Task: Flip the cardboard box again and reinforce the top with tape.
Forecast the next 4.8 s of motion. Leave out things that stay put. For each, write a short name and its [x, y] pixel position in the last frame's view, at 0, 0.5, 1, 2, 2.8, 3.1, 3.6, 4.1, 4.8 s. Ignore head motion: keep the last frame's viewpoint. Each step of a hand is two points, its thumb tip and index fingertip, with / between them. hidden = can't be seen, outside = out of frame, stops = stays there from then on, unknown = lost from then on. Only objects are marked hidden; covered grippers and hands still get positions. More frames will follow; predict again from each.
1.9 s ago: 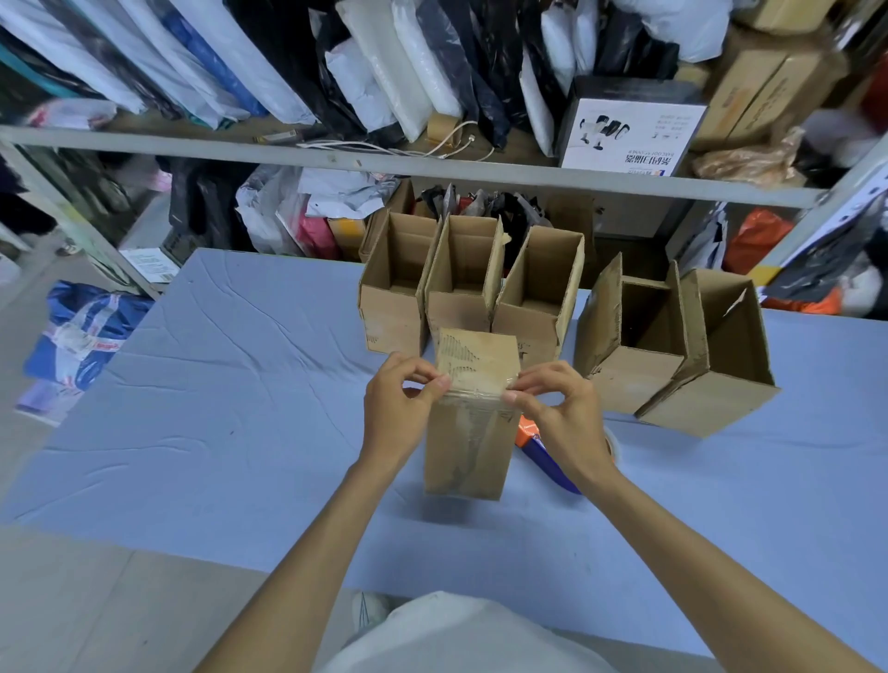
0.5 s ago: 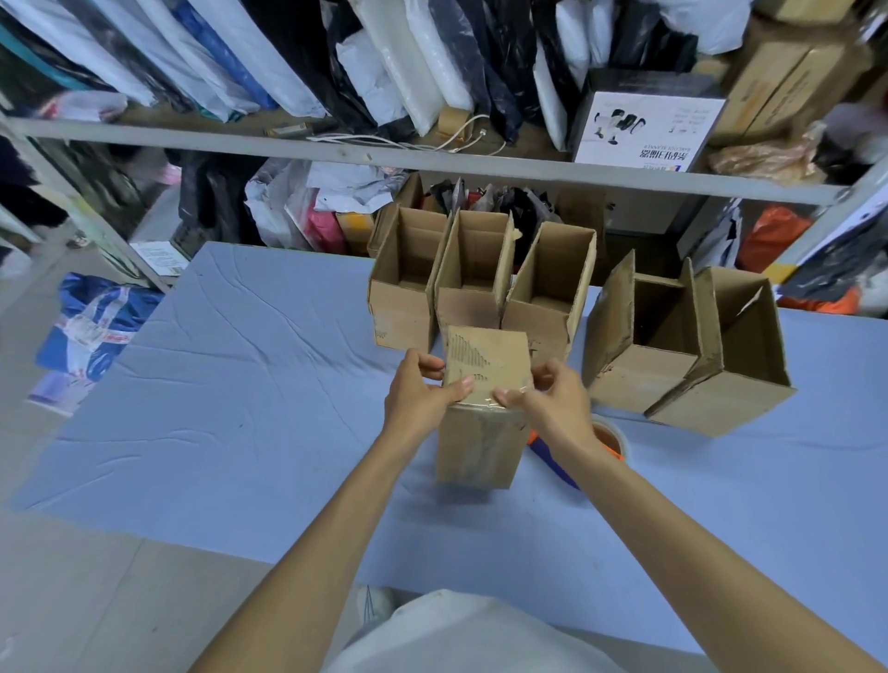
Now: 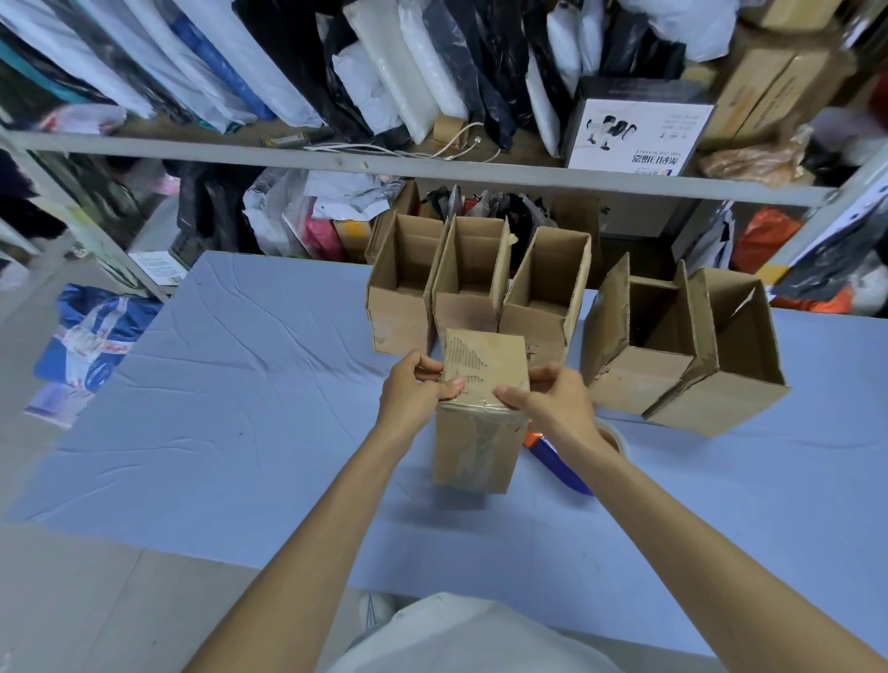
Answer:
taped cardboard box: [480, 411] [472, 412] [474, 412] [511, 406] [749, 532] [817, 520] outside [882, 385] [805, 345]
left hand: [464, 380]/[445, 375] [447, 379]/[431, 376] [442, 380]/[431, 379] [490, 391]/[481, 348] [735, 534]/[737, 450] [821, 511]/[808, 443] outside outside/[870, 357] [826, 354]/[790, 324]
right hand: [495, 386]/[518, 376] [490, 390]/[511, 388] [487, 386]/[512, 394] [543, 357]/[561, 373] [828, 559]/[838, 542] outside outside outside [864, 351]/[864, 327]

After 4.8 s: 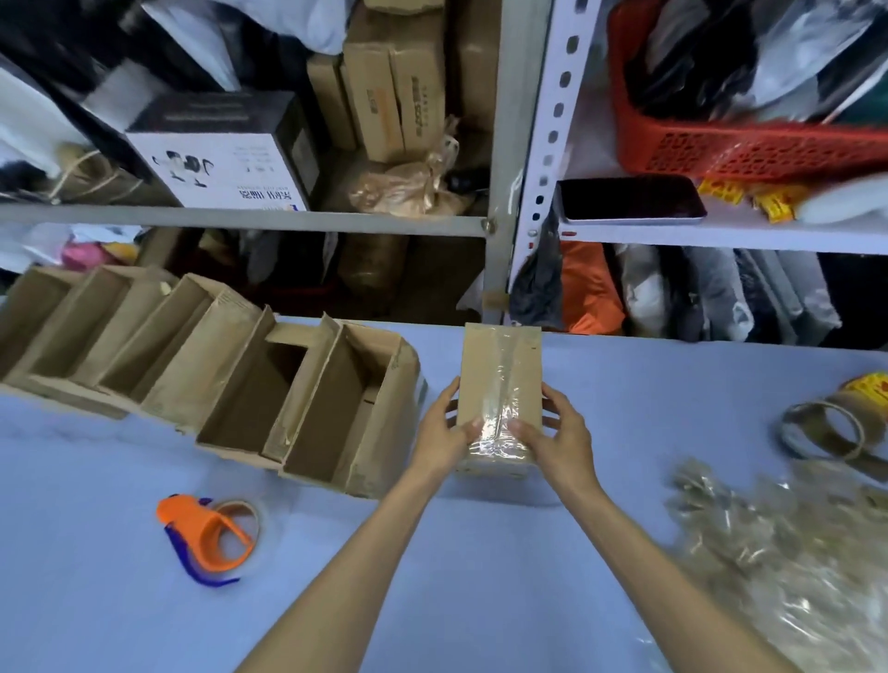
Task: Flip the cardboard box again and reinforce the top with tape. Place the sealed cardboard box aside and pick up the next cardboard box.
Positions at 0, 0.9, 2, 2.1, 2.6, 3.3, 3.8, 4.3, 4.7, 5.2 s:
brown cardboard box: [355, 407] [364, 415] [252, 497] [214, 511] [1, 557] [38, 511] [71, 516] [75, 501] [67, 504] [60, 505]
open cardboard box with raised flaps: [264, 389] [264, 389] [264, 389] [264, 389] [264, 389] [264, 389] [258, 403] [222, 363] [222, 378] [222, 378]
left hand: [477, 420]/[460, 379] [299, 430]/[300, 402] [130, 504]/[148, 460] [91, 535]/[111, 462] outside outside outside outside outside outside
right hand: [509, 420]/[532, 384] [404, 450]/[410, 418] [140, 580]/[218, 475] [68, 620]/[128, 493] outside outside/[13, 482] [207, 443]/[223, 433] [182, 420]/[200, 399] [27, 516]/[55, 479] [61, 517]/[66, 454]

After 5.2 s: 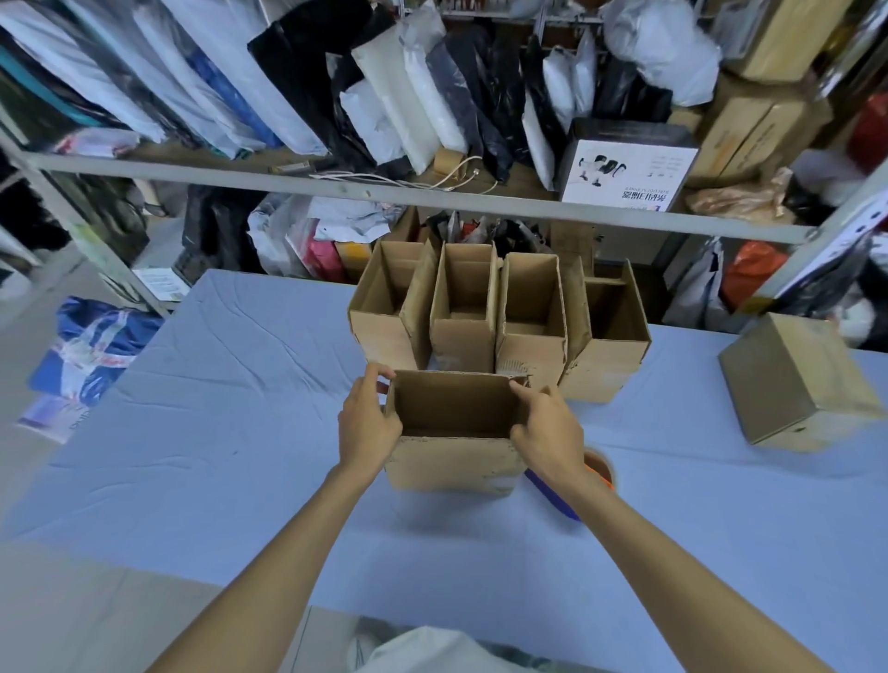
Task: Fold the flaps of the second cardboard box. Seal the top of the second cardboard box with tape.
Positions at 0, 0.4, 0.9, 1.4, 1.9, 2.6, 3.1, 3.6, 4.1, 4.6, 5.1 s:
brown cardboard box: [455, 432] [453, 432] [455, 434] [455, 440] [454, 442] [456, 441] [458, 441] [456, 440] [457, 439] [456, 441] [473, 455]
orange and blue tape dispenser: [576, 486] [576, 486] [576, 486] [576, 486] [576, 486] [576, 486] [576, 486] [576, 486] [569, 470] [586, 415] [506, 395]
left hand: [393, 398]/[393, 376] [421, 421]/[408, 393] [419, 425]/[394, 389] [416, 423]/[402, 412] [413, 410]/[394, 405] [409, 404]/[400, 386] [413, 406]/[397, 379] [416, 405]/[398, 378] [417, 405]/[398, 377] [418, 405]/[397, 377] [441, 406]/[417, 379]
right hand: [521, 425]/[514, 376] [494, 425]/[509, 397] [498, 442]/[514, 392] [516, 437]/[517, 417] [497, 423]/[524, 407] [497, 436]/[513, 409] [496, 428]/[513, 399] [551, 420]/[569, 425] [550, 501]/[565, 471] [584, 425]/[589, 427] [512, 432]/[511, 387]

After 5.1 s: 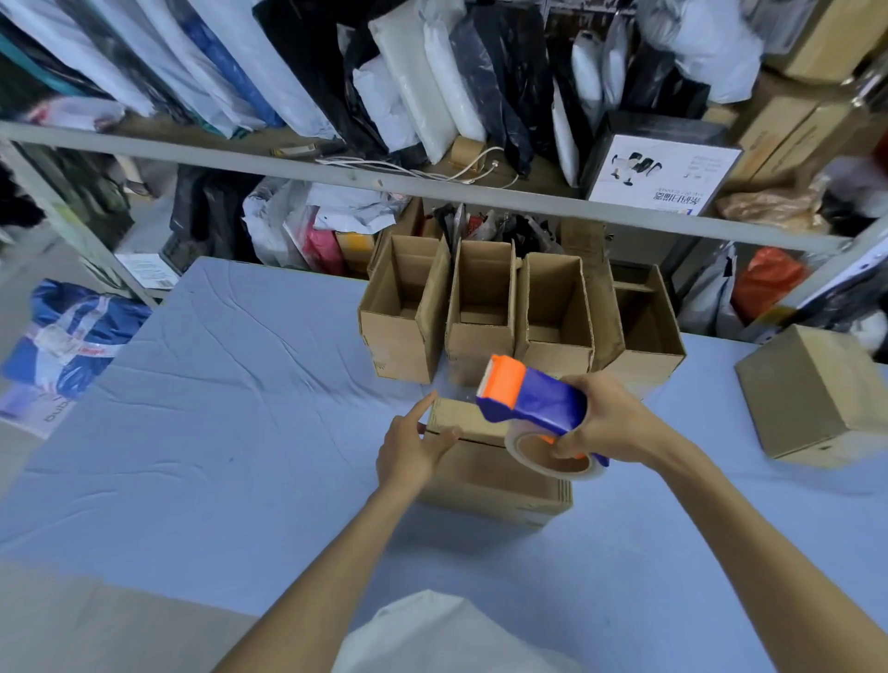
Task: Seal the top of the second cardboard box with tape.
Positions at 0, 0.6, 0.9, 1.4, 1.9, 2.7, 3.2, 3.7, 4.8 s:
orange and blue tape dispenser: [538, 413] [523, 414] [515, 416] [496, 411] [499, 419] [478, 420] [474, 424] [478, 430] [532, 435]
left hand: [462, 420]/[434, 388] [466, 387]/[476, 397] [462, 397]/[469, 403] [453, 400]/[451, 403] [403, 423]/[412, 426] [413, 431]/[416, 431] [418, 434]/[428, 429] [425, 424]/[422, 421] [437, 430]/[432, 434]
right hand: [547, 456]/[545, 405] [530, 454]/[524, 398] [517, 453]/[521, 396] [496, 454]/[501, 394] [497, 458]/[499, 396] [483, 449]/[489, 400] [479, 450]/[487, 402] [480, 453]/[489, 404] [495, 463]/[504, 408]

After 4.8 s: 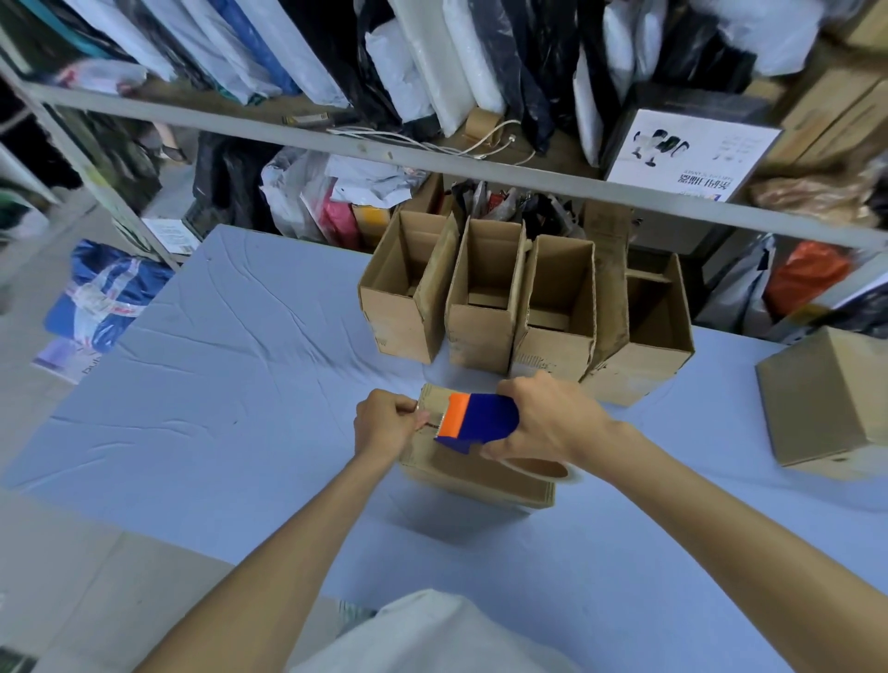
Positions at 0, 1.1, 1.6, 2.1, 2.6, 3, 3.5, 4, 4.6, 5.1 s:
brown cardboard box: [477, 455] [491, 448] [437, 438] [431, 435] [437, 436] [435, 440] [436, 438] [430, 437] [422, 452] [432, 437]
orange and blue tape dispenser: [488, 423] [651, 478] [555, 455] [554, 460] [603, 467] [537, 454] [590, 433] [581, 466] stops
left hand: [425, 409]/[420, 413] [424, 406]/[422, 405] [371, 400]/[369, 386] [503, 446]/[509, 432] [511, 447]/[513, 430] [508, 451]/[512, 430] [488, 444]/[509, 425] [481, 447]/[477, 410] [425, 371]/[421, 361] [421, 390]/[412, 375]
right hand: [474, 447]/[490, 393] [649, 503]/[650, 463] [557, 480]/[562, 441] [548, 486]/[560, 444] [596, 499]/[602, 453] [542, 466]/[555, 430] [583, 499]/[598, 436] [484, 426]/[488, 432] [475, 438]/[475, 402] [503, 401]/[523, 392]

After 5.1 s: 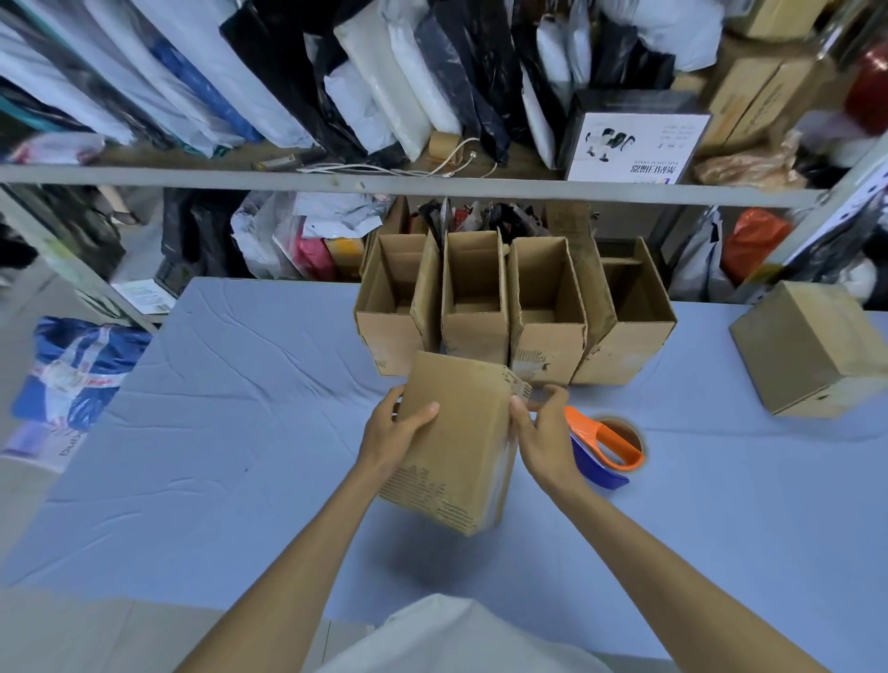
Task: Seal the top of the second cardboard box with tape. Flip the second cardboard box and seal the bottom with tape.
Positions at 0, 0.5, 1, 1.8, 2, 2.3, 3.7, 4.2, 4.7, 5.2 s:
brown cardboard box: [457, 441] [474, 449] [468, 456] [434, 466] stops
orange and blue tape dispenser: [602, 447] [602, 447] [602, 447] [590, 435] [576, 416] [551, 389] [540, 419] [566, 408] [556, 398] [540, 389]
left hand: [437, 399]/[423, 388] [455, 451]/[425, 402] [467, 471]/[418, 414] [420, 481]/[380, 425] [423, 457]/[396, 397] [471, 420]/[502, 378] [446, 411]/[454, 423] [466, 403]/[464, 403] [465, 393]/[461, 400] [451, 390]/[453, 392]
right hand: [515, 396]/[530, 385] [490, 445]/[516, 399] [489, 467]/[512, 409] [580, 462]/[592, 440] [574, 445]/[583, 424] [547, 426]/[555, 404] [535, 452]/[533, 405] [565, 432]/[563, 395] [557, 426]/[551, 381] [539, 416]/[535, 369]

